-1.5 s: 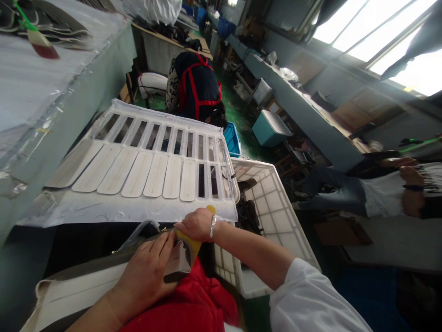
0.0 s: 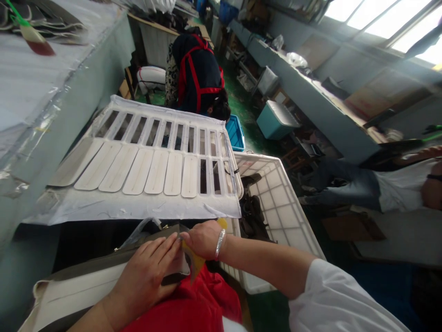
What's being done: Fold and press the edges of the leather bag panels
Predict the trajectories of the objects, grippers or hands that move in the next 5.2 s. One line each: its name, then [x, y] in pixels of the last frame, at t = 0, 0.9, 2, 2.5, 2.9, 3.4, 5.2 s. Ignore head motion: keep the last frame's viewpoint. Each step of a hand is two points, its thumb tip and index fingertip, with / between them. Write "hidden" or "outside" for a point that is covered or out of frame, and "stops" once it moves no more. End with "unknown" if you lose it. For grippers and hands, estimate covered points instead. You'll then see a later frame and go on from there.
yellow plastic scraper: [198, 258] [204, 267] [194, 284] [191, 283] [191, 281] [188, 283] [192, 293]
olive leather bag with cream bottom: [100, 288] [105, 283] [101, 280] [100, 277] [101, 278] [101, 277] [108, 276]
left hand: [175, 274]/[182, 242] [178, 276]/[176, 234] [162, 276]/[175, 242] [157, 276]/[175, 242] [157, 275]/[175, 241] [151, 277]/[173, 241] [215, 248]/[202, 249]
right hand: [181, 237]/[193, 241] [191, 243]/[202, 248] [192, 284]/[197, 276] [189, 282]/[193, 275] [188, 280]/[191, 275] [185, 279]/[186, 277] [183, 297]/[182, 297]

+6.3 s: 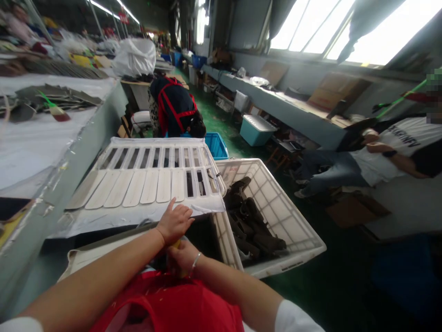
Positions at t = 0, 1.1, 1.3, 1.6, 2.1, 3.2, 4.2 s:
yellow plastic scraper: [177, 247] [172, 235] [166, 227] [129, 230] [70, 240] [84, 240] [95, 245]
olive leather bag with cream bottom: [117, 249] [116, 257] [111, 254] [110, 253] [108, 247] [115, 245] [117, 246]
left hand: [193, 218]/[193, 214] [40, 273]/[42, 255] outside/[17, 276] [43, 264]/[71, 248] [24, 259]/[75, 243] [58, 242]/[69, 252] [79, 239]/[89, 231]
right hand: [163, 252]/[169, 259] [166, 238]/[174, 236] [164, 224]/[172, 230] [126, 224]/[142, 221] [36, 246]/[65, 235] [49, 254]/[60, 249] [70, 241]/[84, 240]

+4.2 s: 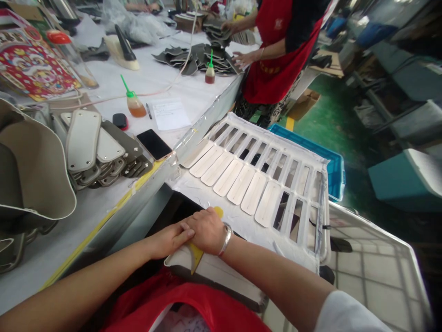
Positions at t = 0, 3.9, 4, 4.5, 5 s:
yellow plastic scraper: [198, 249] [201, 305] [198, 318] [190, 272] [165, 226]
olive leather bag with cream bottom: [215, 275] [228, 295] [225, 303] [185, 268] [191, 271]
left hand: [193, 239]/[200, 232] [232, 272]/[226, 244] [222, 279]/[222, 247] [158, 254]/[173, 237] [167, 249]/[176, 233]
right hand: [184, 229]/[190, 231] [180, 298]/[178, 303] [176, 315]/[179, 311] [199, 269]/[199, 256] [160, 220]/[167, 206]

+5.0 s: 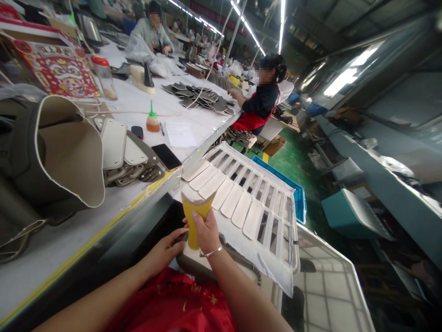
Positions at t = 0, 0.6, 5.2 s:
yellow plastic scraper: [195, 218] [192, 210] [273, 259]
olive leather bag with cream bottom: [204, 264] [217, 258] [224, 251]
left hand: [185, 243]/[190, 231] [186, 240]/[191, 231] [202, 242]/[198, 242]
right hand: [194, 212]/[196, 204] [185, 208]/[182, 211] [288, 285]/[261, 280]

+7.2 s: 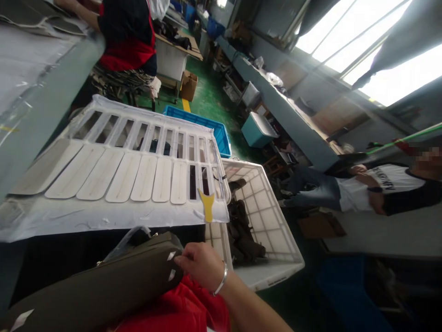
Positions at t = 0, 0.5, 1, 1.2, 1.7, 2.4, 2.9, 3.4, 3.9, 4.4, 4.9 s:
olive leather bag with cream bottom: [142, 245] [142, 245] [142, 245] [142, 245] [142, 245] [142, 245] [142, 245] [147, 243] [152, 240] hidden hidden
olive oval leather panel with metal studs: [104, 289] [102, 292] [103, 292] [99, 297] [93, 302] [90, 304] [97, 301] [121, 294] [81, 314] [83, 309] [76, 325]
right hand: [177, 259]/[183, 266] [178, 259]/[182, 266] [173, 258]/[181, 266] [168, 258]/[180, 265] [162, 261]/[177, 267] [163, 261]/[177, 267] [173, 261]/[181, 270] [176, 264]/[183, 272] [178, 263]/[185, 271] [175, 263]/[182, 274] [170, 270]/[183, 280]

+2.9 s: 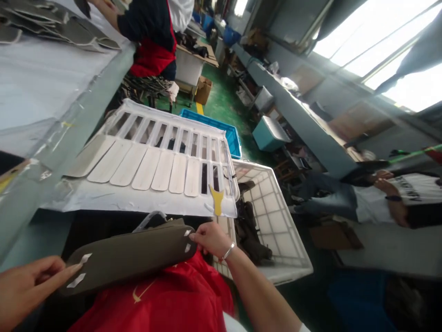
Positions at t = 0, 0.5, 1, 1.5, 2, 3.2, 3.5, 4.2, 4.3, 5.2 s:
olive leather bag with cream bottom: [162, 226] [166, 224] [170, 223] hidden hidden [174, 222] [177, 222] [177, 222] [170, 223] [155, 224]
olive oval leather panel with metal studs: [135, 255] [152, 252] [126, 260] [128, 256] [125, 265] [135, 252] [136, 255] [132, 256] [133, 255] [137, 251]
right hand: [191, 236]/[197, 244] [193, 239]/[198, 246] [194, 238]/[200, 246] [192, 238]/[198, 248] [189, 243]/[198, 253] [194, 239]/[199, 244] [195, 240]/[199, 245] [195, 237]/[201, 243] [196, 237]/[202, 241] [191, 231]/[196, 228]

